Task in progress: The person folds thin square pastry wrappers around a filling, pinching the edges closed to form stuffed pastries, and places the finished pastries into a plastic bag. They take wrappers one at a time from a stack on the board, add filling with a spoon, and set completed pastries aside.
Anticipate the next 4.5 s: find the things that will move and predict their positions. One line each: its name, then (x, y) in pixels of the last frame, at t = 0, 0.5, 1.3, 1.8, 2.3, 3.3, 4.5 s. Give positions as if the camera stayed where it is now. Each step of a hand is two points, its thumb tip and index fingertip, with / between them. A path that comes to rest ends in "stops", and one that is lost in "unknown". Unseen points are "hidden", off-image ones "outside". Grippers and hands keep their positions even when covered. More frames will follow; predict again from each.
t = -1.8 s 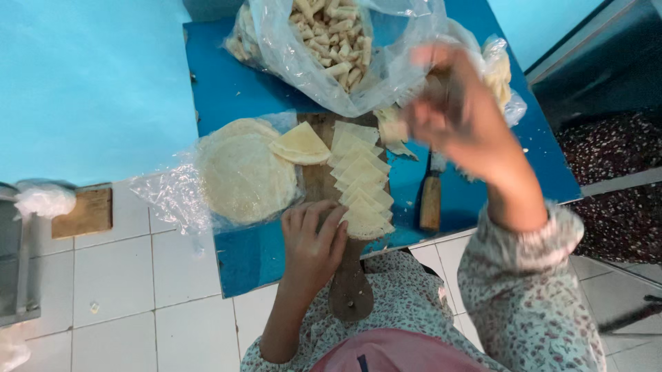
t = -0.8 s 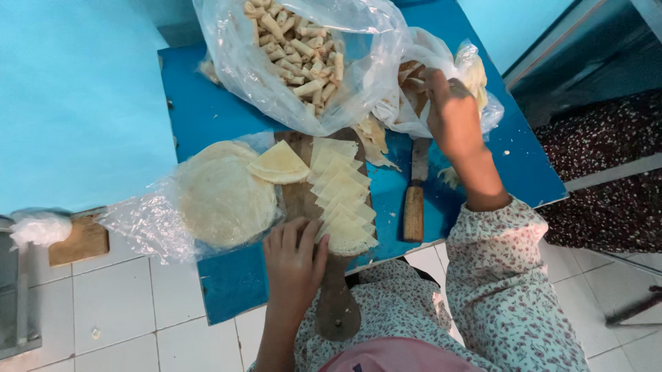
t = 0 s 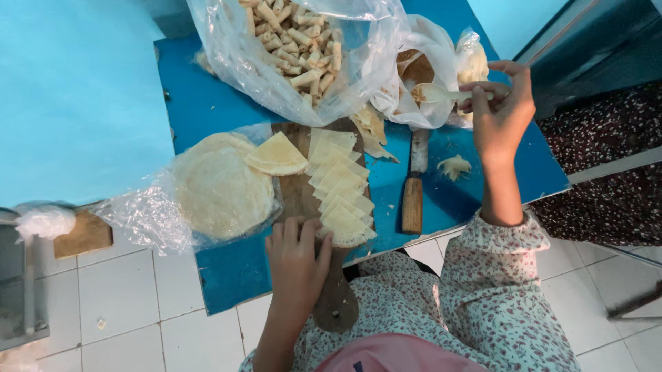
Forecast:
white plastic spoon: (445, 94) (374, 211) (361, 236) (444, 98) (421, 99) stops
left hand: (330, 236)/(319, 223) (322, 239)/(309, 231) (323, 234)/(318, 232) (334, 243)/(332, 230) (331, 239)/(331, 225) (328, 244)/(325, 230) (328, 230)/(330, 221)
right hand: (477, 87)/(492, 68) (400, 204)/(413, 181) (393, 257)/(390, 256) (445, 143)/(475, 120) (361, 234)/(373, 210) (344, 248)/(345, 223) (346, 223)/(342, 209)

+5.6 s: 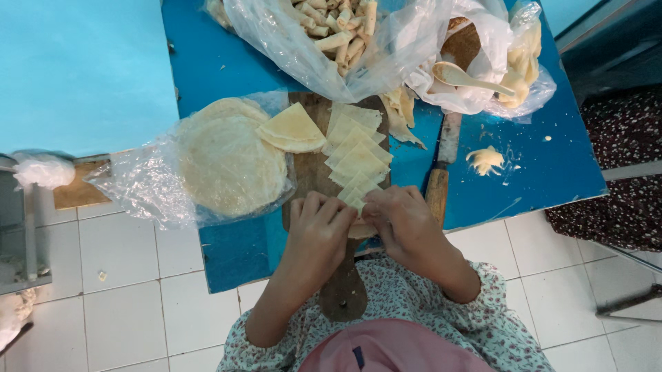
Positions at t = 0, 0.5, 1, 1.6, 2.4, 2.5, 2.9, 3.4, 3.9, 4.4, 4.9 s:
white plastic spoon: (468, 80) (468, 80) (468, 80) (468, 80) (468, 80) (468, 80) (468, 80) (488, 54) (474, 75) (491, 68) (496, 71)
thin pastry wrapper: (360, 219) (360, 218) (359, 215) (349, 201) (355, 208) (370, 175) hidden hidden hidden hidden hidden
left hand: (345, 228)/(353, 214) (354, 227)/(352, 216) (351, 221)/(351, 200) (345, 223)/(337, 185) (356, 263)/(335, 215) (349, 255)/(322, 209) (332, 235)/(307, 212) (345, 238)/(330, 230) (342, 240)/(328, 234) (339, 238)/(332, 235) (337, 238)/(333, 229)
right hand: (372, 219)/(370, 199) (371, 220)/(372, 207) (373, 230)/(371, 227) (366, 206)/(368, 200) (370, 217)/(366, 164) (380, 187)/(372, 129) (476, 65)/(503, 28) (502, 65)/(518, 42) (496, 73)/(501, 50) (514, 61)/(537, 37) (527, 66)/(558, 45)

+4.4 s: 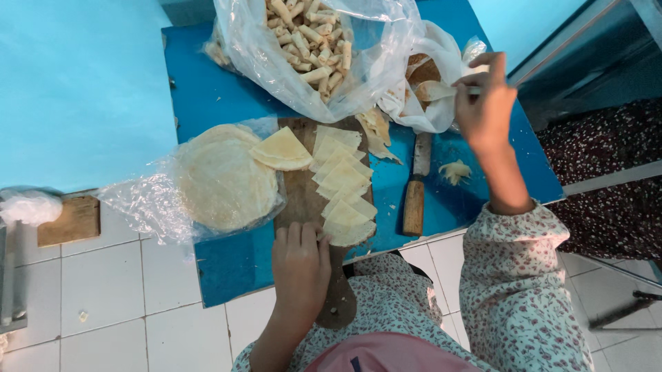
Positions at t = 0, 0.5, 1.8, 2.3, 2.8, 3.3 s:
white plastic spoon: (447, 91) (452, 93) (362, 224) (368, 229) (430, 119) (430, 119)
left hand: (327, 238)/(320, 234) (325, 237)/(320, 228) (326, 236)/(319, 225) (330, 234)/(323, 224) (337, 236)/(339, 220) (335, 233)/(335, 214)
right hand: (463, 84)/(476, 65) (474, 88)/(493, 70) (385, 234)/(397, 228) (399, 252)/(403, 248) (371, 225)/(385, 197) (360, 228)/(374, 213)

